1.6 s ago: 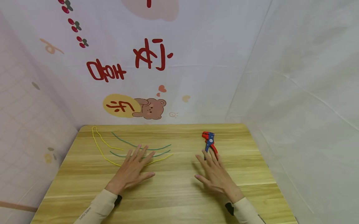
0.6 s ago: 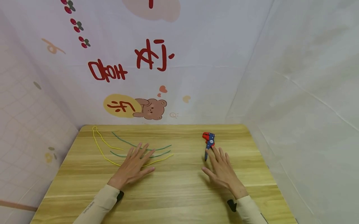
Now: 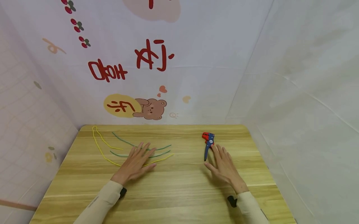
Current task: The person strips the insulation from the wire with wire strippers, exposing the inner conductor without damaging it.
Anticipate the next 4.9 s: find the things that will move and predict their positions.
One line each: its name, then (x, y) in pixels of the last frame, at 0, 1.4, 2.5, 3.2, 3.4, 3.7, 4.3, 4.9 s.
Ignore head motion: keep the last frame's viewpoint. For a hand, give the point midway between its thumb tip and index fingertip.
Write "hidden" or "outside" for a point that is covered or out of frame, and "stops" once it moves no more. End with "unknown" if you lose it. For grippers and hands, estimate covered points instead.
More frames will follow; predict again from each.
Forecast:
left hand: (154, 157) (154, 150) (156, 152) (155, 153) (155, 153) (154, 153) (155, 151) (159, 149)

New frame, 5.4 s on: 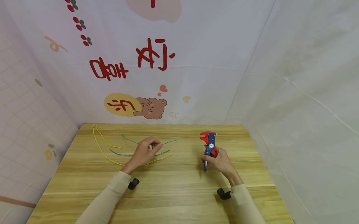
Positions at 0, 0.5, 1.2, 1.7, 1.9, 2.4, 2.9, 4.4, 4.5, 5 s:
red and blue wire stripper: (210, 147) (205, 149) (200, 150) (198, 152) (196, 152) (192, 153) stops
green wire: (149, 145) (151, 146) (154, 146) (155, 146) (155, 145) (158, 146) stops
left hand: (160, 147) (162, 149) (163, 148) (163, 148) (163, 148) (165, 148) (167, 148) stops
right hand: (203, 156) (197, 159) (192, 159) (191, 159) (189, 161) (185, 164) stops

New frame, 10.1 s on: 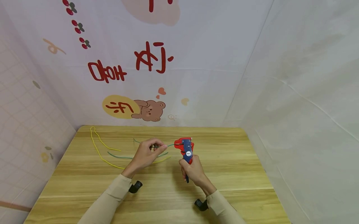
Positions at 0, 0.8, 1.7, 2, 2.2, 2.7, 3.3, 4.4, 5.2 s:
red and blue wire stripper: (188, 154) (188, 154) (188, 155) (188, 155) (188, 155) (188, 155) (188, 155) hidden (212, 152)
green wire: (156, 147) (156, 147) (156, 148) (156, 148) (156, 148) (156, 148) (156, 148) (153, 147) (144, 147)
left hand: (165, 149) (165, 150) (165, 150) (165, 150) (165, 150) (164, 150) (164, 150) (159, 149) (154, 148)

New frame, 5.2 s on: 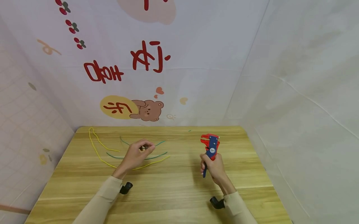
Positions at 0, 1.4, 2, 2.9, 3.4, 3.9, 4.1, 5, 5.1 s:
red and blue wire stripper: (211, 151) (213, 156) stops

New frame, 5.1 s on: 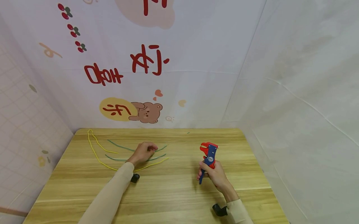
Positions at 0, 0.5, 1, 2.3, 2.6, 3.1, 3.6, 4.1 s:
left hand: (155, 152) (156, 151) (155, 150) (148, 156) (147, 159) (145, 161) (146, 164) (146, 164)

